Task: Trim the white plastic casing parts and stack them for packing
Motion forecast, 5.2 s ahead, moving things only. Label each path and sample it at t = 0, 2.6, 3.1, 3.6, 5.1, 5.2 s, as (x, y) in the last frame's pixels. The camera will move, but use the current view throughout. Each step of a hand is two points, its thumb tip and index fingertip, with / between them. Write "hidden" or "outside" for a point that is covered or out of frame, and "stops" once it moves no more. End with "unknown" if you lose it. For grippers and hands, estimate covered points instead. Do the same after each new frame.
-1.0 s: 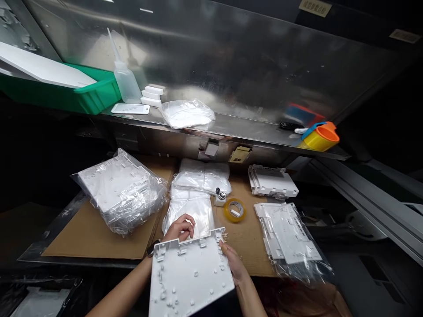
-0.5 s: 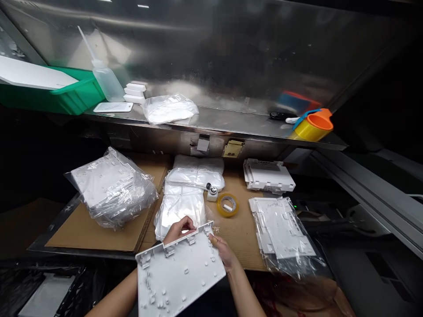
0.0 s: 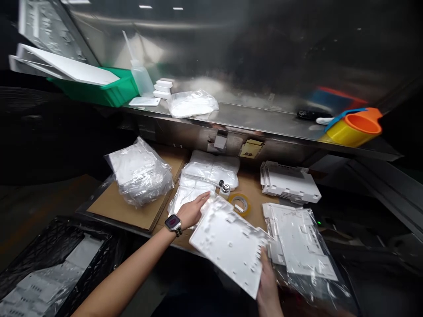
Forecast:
white plastic casing: (230, 245) hidden hidden hidden (122, 166) (122, 166)
row of bagged white casings: (50, 280) (28, 300) (14, 313) (15, 316) outside outside
left hand: (199, 212)/(213, 198) (105, 233)/(105, 230) (83, 262)/(82, 257) outside (35, 269)/(29, 265) (58, 236)/(65, 230)

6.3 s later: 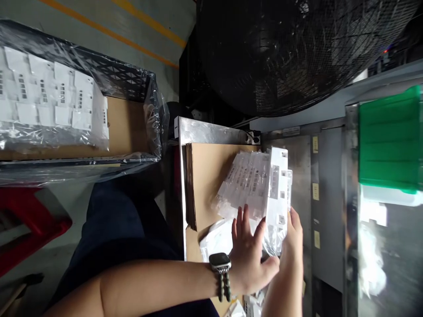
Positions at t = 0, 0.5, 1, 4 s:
stack of bagged white casings: (266, 194) (264, 195) (264, 191) (120, 113)
left hand: (273, 262)/(267, 216) (269, 256)/(264, 225) (260, 224)/(245, 200) (101, 90)/(110, 99)
right hand: (284, 210)/(286, 206) (286, 209)/(287, 207) (286, 209)/(290, 209) (120, 113)/(136, 108)

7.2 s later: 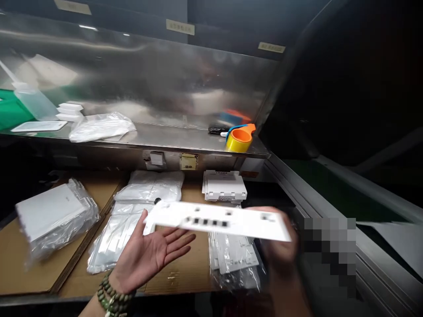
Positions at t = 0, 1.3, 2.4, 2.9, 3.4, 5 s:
white plastic casing with logo: hidden (69, 251) (57, 240) (63, 245) (79, 239) (51, 294)
left hand: (152, 215)/(179, 220) (6, 239)/(56, 225) outside outside/(18, 234) (11, 235)/(48, 224) (1, 259)/(38, 243)

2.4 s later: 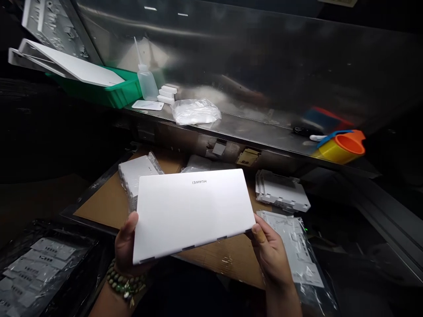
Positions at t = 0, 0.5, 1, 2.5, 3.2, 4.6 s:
white plastic casing with logo: (192, 213) (188, 216) (201, 216) (217, 264) (217, 227) (175, 232)
left hand: (130, 210)/(151, 192) (122, 209)/(147, 195) (156, 198)/(168, 193) (174, 221)/(184, 212) (200, 241)/(202, 238) (168, 242)/(167, 236)
right hand: (252, 225)/(246, 208) (253, 229)/(246, 210) (258, 232)/(249, 215) (282, 230)/(278, 208) (262, 230)/(261, 225) unknown

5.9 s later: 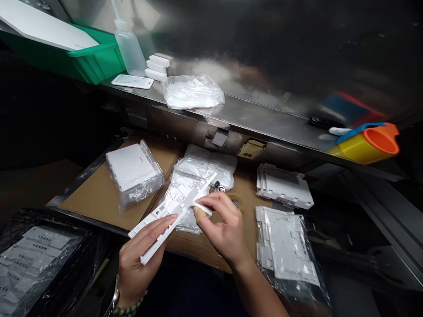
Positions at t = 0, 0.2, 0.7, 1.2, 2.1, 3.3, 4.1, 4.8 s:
white plastic casing with logo: (173, 217) (177, 220) (177, 225) (176, 220) (174, 232) (170, 204) (140, 217) (132, 219)
small white sponge block: (202, 208) (204, 211) (210, 209) (188, 222) (215, 200) hidden (217, 221) (225, 226)
left hand: (167, 235)/(175, 222) (171, 237)/(181, 225) (170, 240)/(181, 229) (169, 238)/(178, 227) (170, 237)/(169, 225) (165, 218)/(140, 176) (84, 221)/(103, 198) (79, 236)/(98, 216)
right hand: (201, 208)/(196, 205) (203, 211)/(197, 208) (207, 209)/(201, 207) (190, 223)/(184, 222) (221, 208)/(217, 206) (164, 271)/(150, 267) (231, 230)/(225, 223) (228, 241)/(221, 234)

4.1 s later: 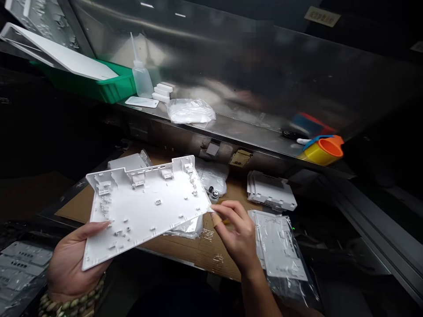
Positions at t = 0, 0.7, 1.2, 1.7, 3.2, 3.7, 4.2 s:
white plastic casing with logo: (145, 210) (137, 214) (144, 242) hidden (167, 244) (167, 237) (183, 239)
small white sponge block: (211, 210) (217, 213) (207, 190) (205, 193) hidden hidden (219, 212)
left hand: (104, 207)/(115, 193) (96, 222)/(105, 212) (94, 268)/(97, 225) unknown
right hand: (221, 213)/(216, 207) (219, 221)/(213, 214) (215, 195)/(211, 190) (211, 198)/(208, 194) unknown

